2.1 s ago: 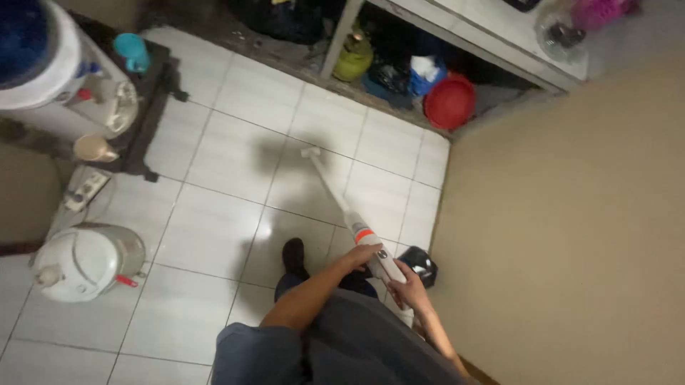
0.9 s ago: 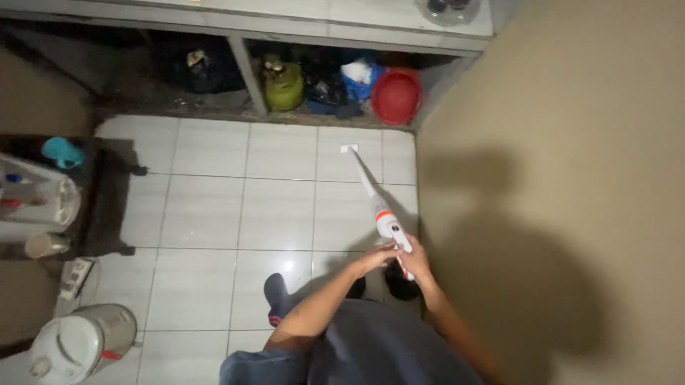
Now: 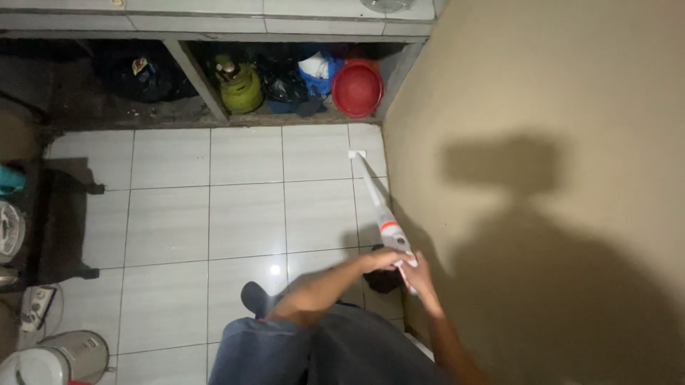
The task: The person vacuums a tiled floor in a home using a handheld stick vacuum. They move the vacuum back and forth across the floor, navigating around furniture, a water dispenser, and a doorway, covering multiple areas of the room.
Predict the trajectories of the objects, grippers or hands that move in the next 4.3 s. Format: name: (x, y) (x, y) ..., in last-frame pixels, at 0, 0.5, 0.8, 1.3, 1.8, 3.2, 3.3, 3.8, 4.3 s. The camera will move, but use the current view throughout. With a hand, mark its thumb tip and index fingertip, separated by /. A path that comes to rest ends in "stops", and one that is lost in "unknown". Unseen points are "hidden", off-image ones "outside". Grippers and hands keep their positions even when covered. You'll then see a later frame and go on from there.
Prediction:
white stick vacuum with orange band: (385, 218) (392, 203) (395, 208) (397, 282) (341, 339) (318, 307) (311, 305) (324, 353) (265, 325)
left hand: (413, 255)/(414, 257) (413, 255)/(418, 249) (414, 257)/(411, 243) (430, 316)/(429, 311) (374, 375)/(380, 365) (357, 339)/(354, 325) (352, 336)/(348, 322) (364, 358)/(365, 353) (315, 331)/(314, 313)
right hand: (402, 260)/(409, 250) (401, 250)/(409, 232) (405, 255)/(414, 237) (423, 338)/(429, 322) outside (347, 348)/(344, 327) (344, 344)/(338, 323) outside/(364, 371) (312, 361)/(301, 336)

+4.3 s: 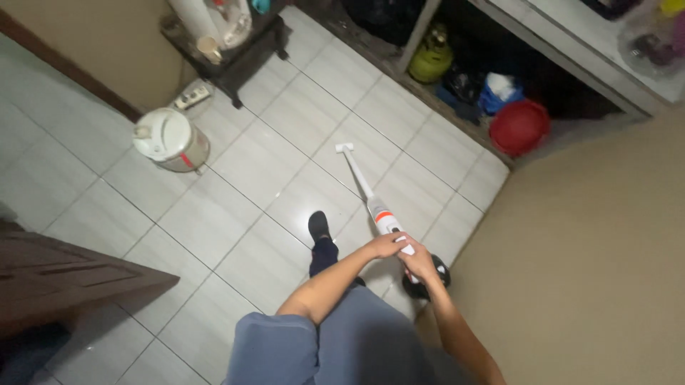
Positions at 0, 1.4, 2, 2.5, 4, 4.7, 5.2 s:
white stick vacuum with orange band: (378, 207) (313, 60) (292, 62) (307, 89) (296, 219) (212, 278) (178, 301)
left hand: (409, 242)/(407, 235) (358, 72)/(350, 75) (333, 58)/(336, 66) (332, 77)/(330, 80) (322, 194)/(317, 194) (248, 237)/(250, 234) (193, 250)/(201, 240)
right hand: (399, 254)/(400, 235) (347, 75)/(339, 72) (330, 72)/(321, 64) (349, 82)/(334, 75) (345, 193)/(322, 191) (245, 242)/(225, 241) (206, 249)/(193, 256)

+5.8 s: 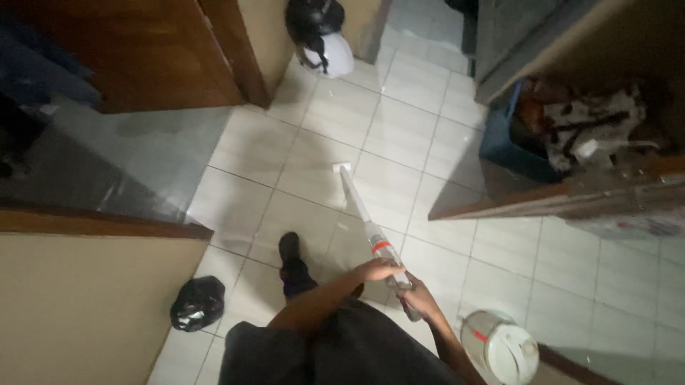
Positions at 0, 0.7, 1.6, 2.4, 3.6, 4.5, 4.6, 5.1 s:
white stick vacuum with orange band: (376, 237) (289, 178) (286, 171) (298, 83) (338, 43) (360, 40) (368, 30) (408, 17)
left hand: (407, 267)/(406, 270) (319, 198)/(320, 193) (319, 193)/(322, 203) (317, 110)/(321, 119) (339, 81)/(349, 84) (350, 66)/(352, 80) (358, 52)/(361, 65) (396, 44)/(406, 45)
right hand: (400, 289)/(403, 266) (313, 207)/(316, 193) (313, 210)/(322, 193) (319, 132)/(323, 111) (331, 78)/(347, 73) (340, 64)/(357, 67) (353, 56)/(368, 60) (389, 51)/(406, 51)

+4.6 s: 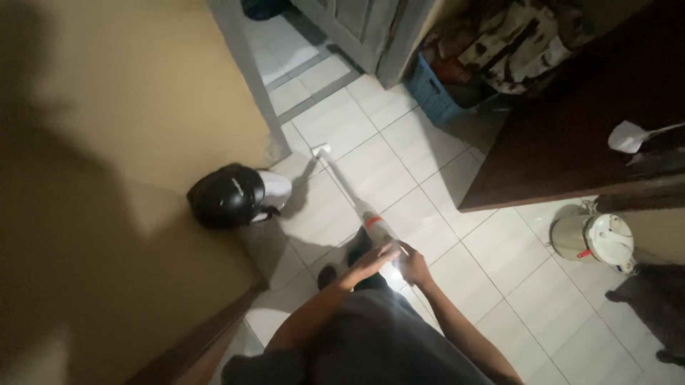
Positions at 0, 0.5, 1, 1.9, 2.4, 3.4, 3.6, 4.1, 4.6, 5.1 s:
white stick vacuum with orange band: (369, 216) (382, 170) (417, 163) (416, 129) (411, 115) (425, 146) (438, 151) (496, 113) (515, 112) (482, 148)
left hand: (401, 254)/(395, 245) (410, 208)/(417, 200) (451, 191)/(444, 195) (440, 163)/(432, 167) (428, 152)/(426, 161) (424, 175)/(428, 188) (435, 179)/(438, 192) (490, 140)/(486, 145) (505, 128)/(500, 133) (488, 177)/(484, 181)
right hand: (397, 258)/(400, 240) (405, 214)/(410, 194) (437, 205)/(440, 187) (430, 171)/(438, 155) (417, 164)/(427, 152) (408, 191)/(427, 187) (416, 193)/(435, 192) (474, 148)/(488, 150) (498, 147)/(511, 144) (479, 174)/(492, 174)

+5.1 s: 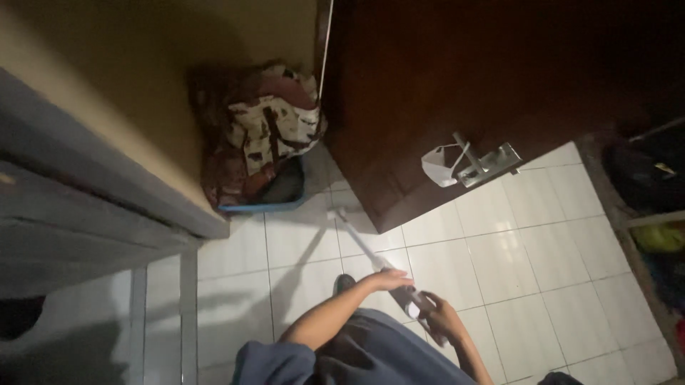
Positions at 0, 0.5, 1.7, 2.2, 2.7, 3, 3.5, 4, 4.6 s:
white stick vacuum with orange band: (384, 267) (331, 317) outside outside (482, 368) (493, 315) (520, 312) (528, 295) (582, 320)
left hand: (416, 282)/(409, 273) (360, 329)/(361, 329) outside outside outside (507, 358)/(495, 360) (538, 372)/(524, 364) (552, 327)/(535, 317) (621, 367)/(600, 347)
right hand: (422, 312)/(421, 289) outside/(364, 354) outside outside outside (511, 384)/(515, 358) (547, 378)/(549, 355) (550, 347)/(555, 326) (622, 381)/(615, 355)

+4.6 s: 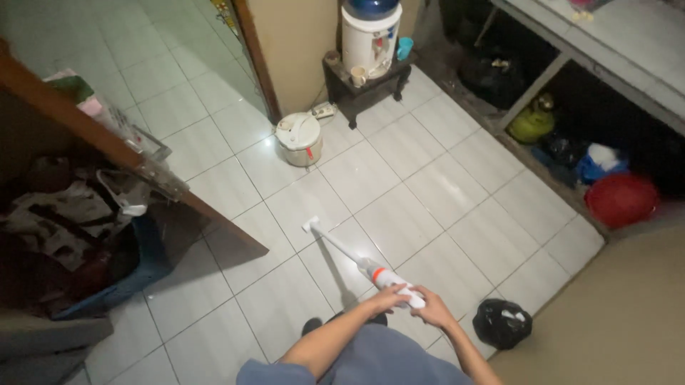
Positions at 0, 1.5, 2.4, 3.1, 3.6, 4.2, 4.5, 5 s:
white stick vacuum with orange band: (370, 268) (308, 174) (306, 121) (288, 116) (250, 101) (209, 83) (191, 70) (169, 44)
left hand: (413, 297)/(407, 282) (340, 187)/(340, 188) (327, 126)/(324, 132) (313, 115)/(314, 121) (280, 98)/(278, 106) (233, 84)/(233, 90) (212, 68)/(219, 72) (193, 39)/(199, 48)
right hand: (412, 312)/(408, 288) (342, 200)/(335, 185) (336, 122)/(325, 116) (320, 127)/(313, 117) (279, 107)/(277, 101) (232, 89)/(235, 82) (216, 78)/(219, 70) (195, 48)/(195, 43)

